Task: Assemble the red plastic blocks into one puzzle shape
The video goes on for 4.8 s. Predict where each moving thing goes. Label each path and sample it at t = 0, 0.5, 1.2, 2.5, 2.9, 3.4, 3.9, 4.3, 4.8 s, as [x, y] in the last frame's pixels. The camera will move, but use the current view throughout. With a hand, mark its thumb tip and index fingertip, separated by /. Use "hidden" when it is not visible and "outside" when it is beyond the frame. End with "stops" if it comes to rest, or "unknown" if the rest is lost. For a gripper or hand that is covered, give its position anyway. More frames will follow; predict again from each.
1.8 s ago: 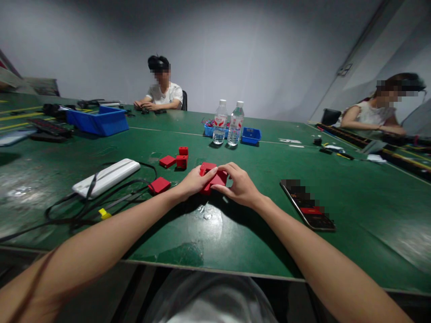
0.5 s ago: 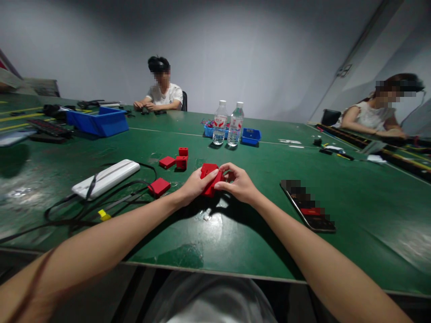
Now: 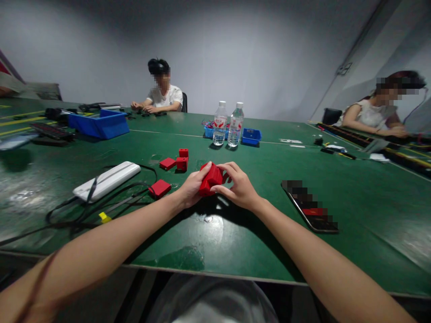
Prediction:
right hand: [210, 189]/[214, 170] [214, 183]/[214, 162] [218, 180]/[216, 163] [217, 182]/[216, 174] [218, 181]/[216, 174] [217, 181]/[213, 174] [217, 183]/[210, 172] [218, 177]/[215, 160] [220, 175]/[215, 159]

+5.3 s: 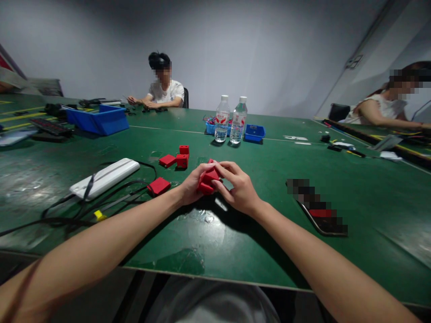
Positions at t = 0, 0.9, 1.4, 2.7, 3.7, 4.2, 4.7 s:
red interlocked block assembly: [209, 179] [210, 180] [215, 180] [270, 165] stops
red C-shaped block with holes: [182, 157] [182, 157] [182, 157] [188, 162] [221, 179] stops
left hand: [213, 165]/[220, 169] [214, 167]/[217, 172] [219, 168]/[214, 166] [191, 170]/[188, 163] [220, 177]/[216, 185] stops
right hand: [215, 183]/[209, 164] [214, 186]/[211, 160] [219, 182]/[215, 162] [237, 163]/[236, 156] [220, 180]/[217, 170] [221, 175]/[216, 170] [220, 175]/[215, 172]

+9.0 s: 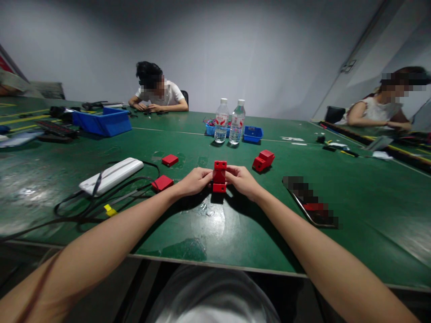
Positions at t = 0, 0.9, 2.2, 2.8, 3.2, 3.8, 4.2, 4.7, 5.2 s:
left hand: [218, 174]/[217, 184] [218, 176]/[220, 181] [218, 174]/[219, 181] [218, 173]/[220, 180] [218, 173]/[220, 181] [218, 174]/[221, 177] [218, 170]/[220, 170] [217, 165]/[220, 171] [220, 174]/[219, 171]

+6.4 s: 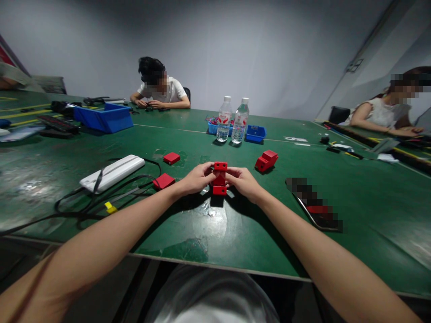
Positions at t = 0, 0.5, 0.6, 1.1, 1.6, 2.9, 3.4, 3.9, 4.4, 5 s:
left hand: [223, 175]/[224, 170] [221, 173]/[223, 168] [221, 173]/[223, 168] [222, 173]/[219, 182] [221, 172]/[219, 182] [220, 176]/[219, 183] [219, 171]/[220, 177] [221, 169]/[220, 176] [222, 171]/[224, 176] [222, 172]/[225, 175]
right hand: [220, 173]/[214, 171] [220, 174]/[215, 171] [220, 174]/[215, 170] [224, 168]/[219, 163] [222, 173]/[218, 165] [220, 185]/[217, 171] [217, 183]/[216, 165] [217, 179]/[215, 165] [222, 170]/[216, 166] [222, 167]/[218, 168]

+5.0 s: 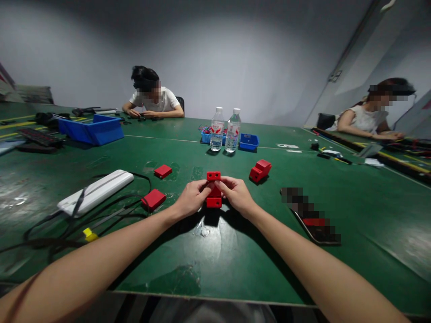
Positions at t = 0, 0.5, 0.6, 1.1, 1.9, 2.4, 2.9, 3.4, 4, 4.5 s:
red C-shaped block with holes: [214, 190] [214, 188] [215, 188] [214, 189] [214, 186] [216, 184] [217, 185] [213, 184] [211, 189] [205, 186]
flat red square block: [154, 199] [154, 199] [154, 199] [154, 199] [154, 199] [172, 200] [190, 202] [203, 200] [220, 197] [222, 187]
left hand: [215, 187]/[218, 190] [212, 182]/[214, 191] [213, 182]/[214, 190] [216, 183]/[217, 190] [213, 183]/[216, 190] [175, 206]/[162, 198] [187, 204]/[197, 197] [209, 177]/[203, 173] [213, 176]/[215, 182] [203, 172]/[207, 176]
right hand: [215, 182]/[211, 182] [214, 182]/[211, 181] [214, 182]/[210, 180] [214, 183]/[210, 182] [215, 182]/[212, 182] [219, 180]/[218, 182] [218, 181]/[216, 181] [217, 181]/[213, 178] [213, 184]/[210, 183] [216, 183]/[220, 174]

